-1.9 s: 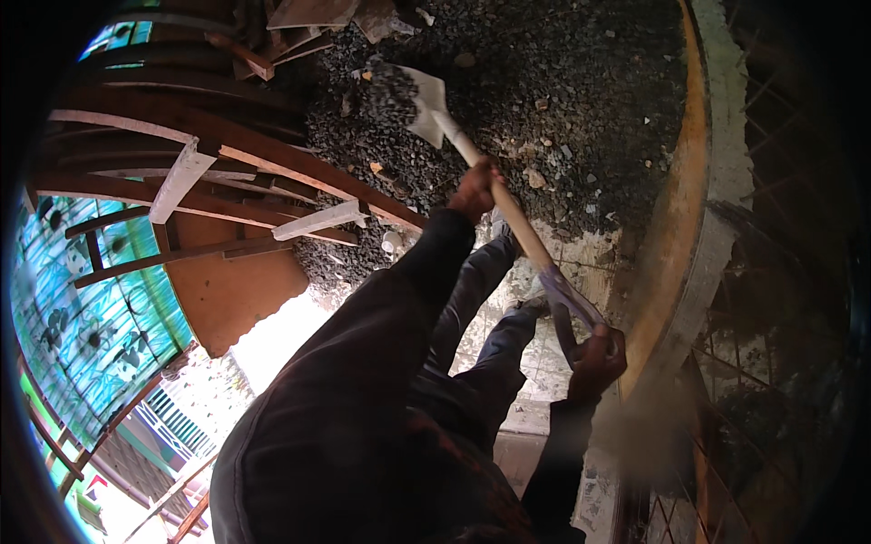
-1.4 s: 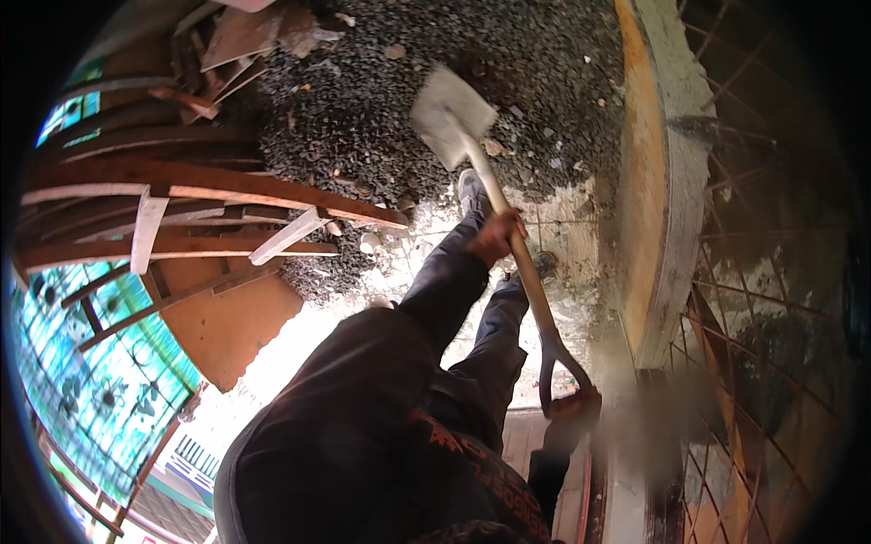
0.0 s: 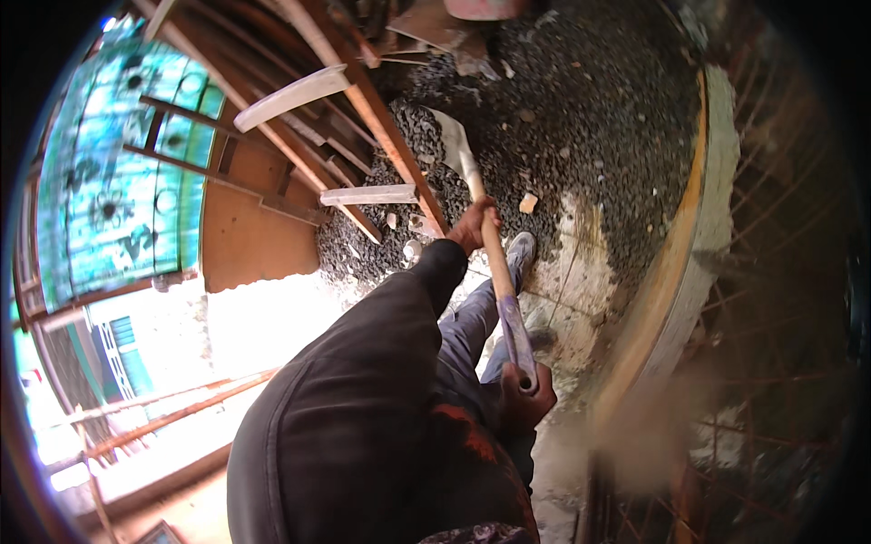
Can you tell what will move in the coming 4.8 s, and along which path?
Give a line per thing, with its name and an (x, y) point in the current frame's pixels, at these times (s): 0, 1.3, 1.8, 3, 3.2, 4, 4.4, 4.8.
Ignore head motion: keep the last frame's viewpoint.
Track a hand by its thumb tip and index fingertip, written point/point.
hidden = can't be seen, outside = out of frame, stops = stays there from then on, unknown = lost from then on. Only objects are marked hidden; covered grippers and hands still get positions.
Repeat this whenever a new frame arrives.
shovel with wooden shaft and purple grip: (485, 218) (371, 374) (264, 394) (296, 364) (315, 369) (487, 397) (521, 388) (540, 305)
small orange bucket: hidden (352, 332) (352, 332) (339, 303) (340, 298) (346, 293) stops
left hand: (496, 199)/(493, 205) (415, 349)/(425, 352) (343, 363)/(369, 369) (331, 330)/(335, 334) (348, 334)/(351, 338) (497, 396)/(499, 395) (529, 391)/(525, 394) (546, 299)/(543, 300)
right hand: (514, 367)/(527, 372) (391, 404)/(406, 406) (267, 427)/(274, 422) (254, 430)/(264, 423) (272, 442)/(288, 442) (464, 525)/(457, 518) (495, 508)/(487, 501) (562, 403)/(549, 404)

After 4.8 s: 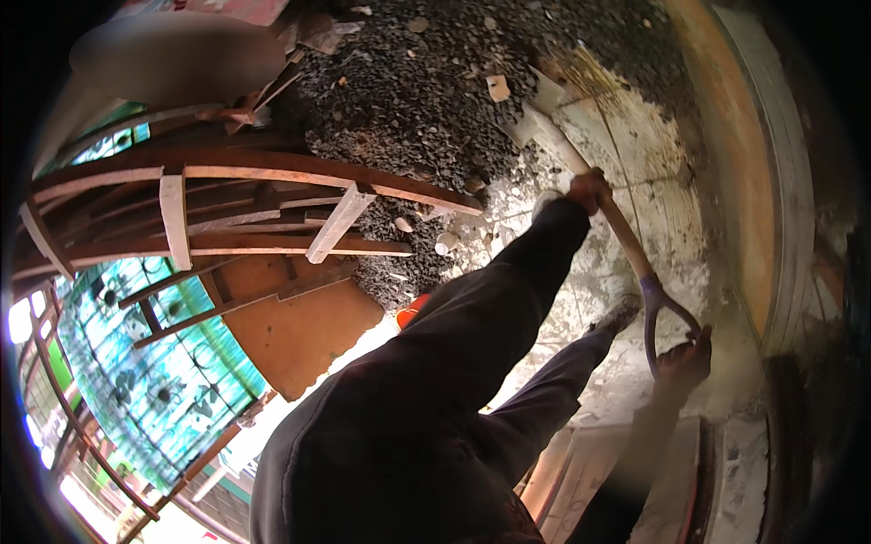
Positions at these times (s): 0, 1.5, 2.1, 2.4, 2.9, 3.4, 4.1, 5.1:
shovel with wooden shaft and purple grip: (604, 204) (601, 170) (519, 215) (548, 257) (672, 362) (693, 246) (551, 310) (674, 186)
left hand: (608, 189)/(606, 193) (591, 142)/(590, 147) (493, 160)/(491, 170) (538, 208)/(539, 211) (681, 375)/(676, 377) (691, 205)/(690, 212) (520, 221)/(516, 236) (677, 165)/(679, 169)
right hand: (708, 332)/(691, 341) (687, 306)/(670, 313) (627, 351)/(632, 353) (614, 411)/(625, 408) (643, 531)/(635, 521) (716, 381)/(700, 382) (624, 443)/(628, 438) (727, 357)/(715, 358)

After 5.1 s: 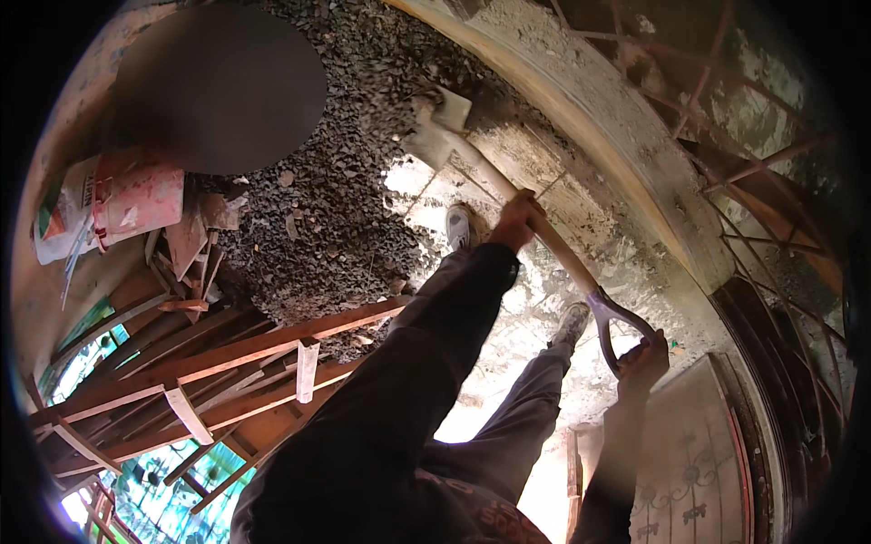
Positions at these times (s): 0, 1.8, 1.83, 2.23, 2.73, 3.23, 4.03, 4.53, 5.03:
shovel with wooden shaft and purple grip: (531, 218) (460, 219) (467, 215) (443, 242) (358, 350) (593, 257) (380, 200) (374, 317) (566, 205)
left hand: (532, 191)/(537, 192) (487, 208)/(489, 200) (479, 207)/(481, 195) (443, 208)/(446, 209) (346, 303)/(349, 307) (602, 245)/(607, 243) (374, 171)/(375, 179) (374, 276)/(376, 282) (575, 183)/(578, 192)
right hand: (654, 333)/(643, 340) (599, 315)/(603, 317) (597, 299)/(595, 309) (599, 313)/(597, 322) (505, 417)/(522, 417) (698, 427)/(681, 423) (558, 282)/(562, 286) (530, 405)/(543, 403) (682, 374)/(676, 368)

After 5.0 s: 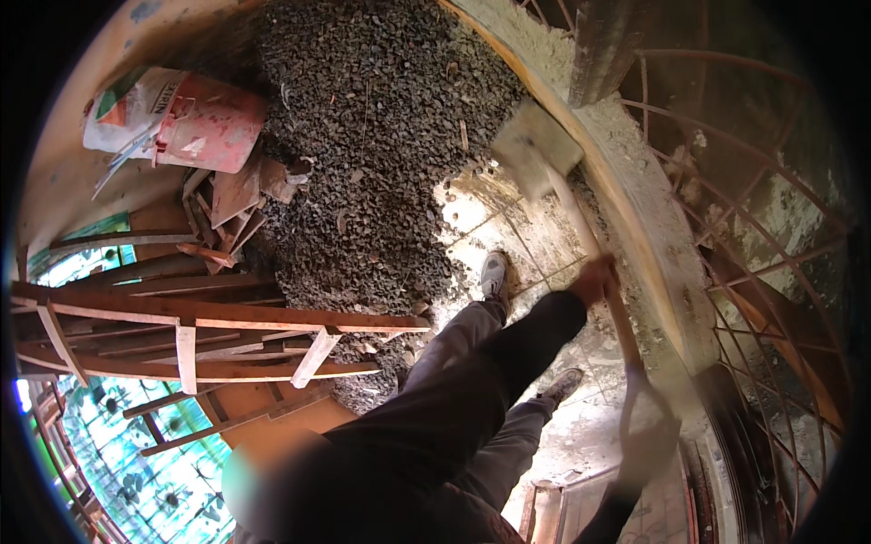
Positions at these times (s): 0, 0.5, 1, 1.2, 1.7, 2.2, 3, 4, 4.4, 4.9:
shovel with wooden shaft and purple grip: (606, 279) (503, 212) (434, 310) (520, 299) (507, 199) (342, 280) (351, 336) (376, 345) (439, 319) (380, 344)
left hand: (615, 264)/(615, 271) (489, 180)/(485, 178) (425, 274)/(425, 277) (521, 282)/(524, 285) (508, 181)/(511, 184) (347, 246)/(344, 254) (475, 254)/(493, 265) (451, 398)/(455, 403) (472, 362)/(469, 355) (418, 344)/(422, 340)
right hand: (664, 427)/(659, 425) (590, 313)/(586, 313) (532, 405)/(537, 402) (609, 422)/(616, 420) (640, 274)/(633, 290) (407, 344)/(427, 342) (412, 437)/(450, 411) (374, 328)/(410, 324) (426, 312)/(454, 301) (319, 294)/(360, 280)

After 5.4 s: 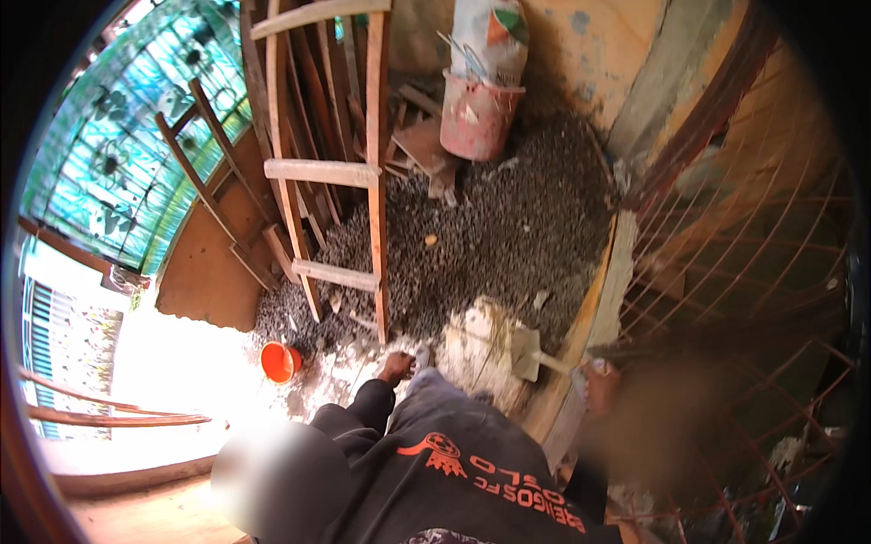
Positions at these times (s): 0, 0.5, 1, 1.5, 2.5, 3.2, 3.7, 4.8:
shovel with wooden shaft and purple grip: (553, 363) (567, 388) (567, 400) hidden hidden hidden hidden hidden
tall wooden ladder: (323, 171) (323, 171) (323, 171) (323, 171) (313, 84) (326, 105) (328, 7) outside
left hand: (408, 360)/(407, 361) (388, 366)/(387, 367) (402, 357)/(402, 359) (384, 372)/(384, 366) (301, 182)/(317, 187) (303, 185)/(315, 181) (286, 195)/(301, 190) (295, 100)/(314, 95)
right hand: (584, 361)/(587, 367) (609, 391)/(612, 399) (616, 412)/(633, 405) (621, 397)/(636, 389) (485, 199)/(481, 198) (440, 56)/(435, 70) outside unknown

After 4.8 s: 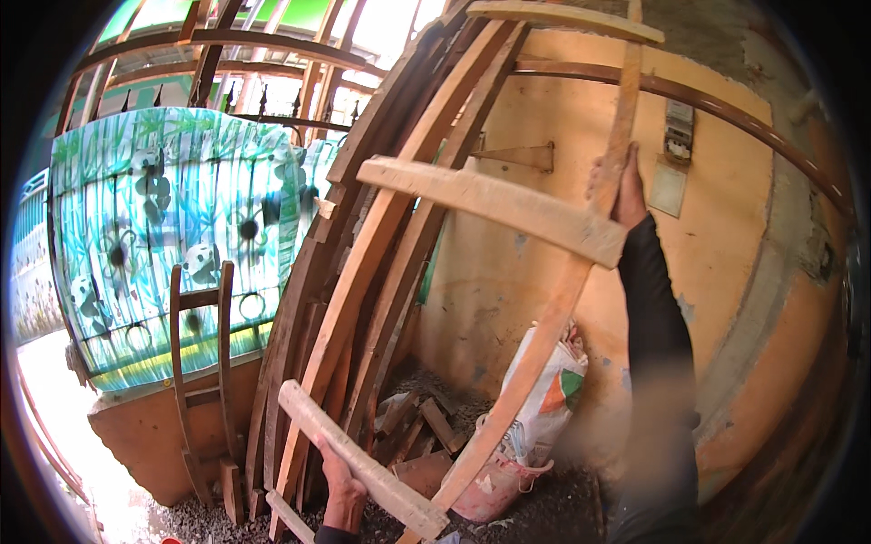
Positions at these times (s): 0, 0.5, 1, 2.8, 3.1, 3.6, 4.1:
tall wooden ladder: (483, 218) (425, 413) (451, 371) (448, 402) (434, 398) (418, 453) (418, 453)
left hand: (321, 437)/(346, 435) (376, 376)/(408, 379) (419, 354)/(445, 363) outside (334, 535)/(337, 541) outside outside

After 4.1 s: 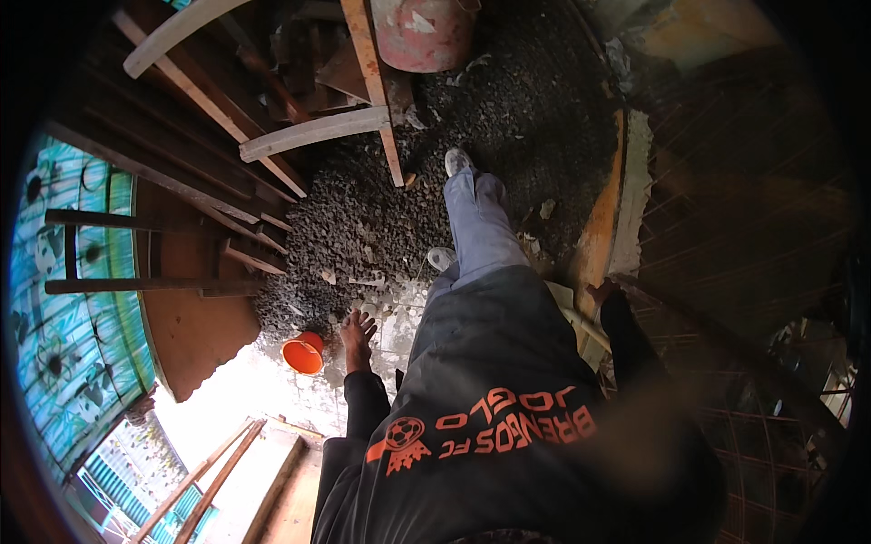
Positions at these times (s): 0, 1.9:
shovel with wooden shaft and purple grip: (582, 324) (603, 364)
left hand: (356, 311)/(360, 311) (548, 322)/(545, 323)
right hand: (589, 286)/(607, 280) (614, 385)/(617, 381)

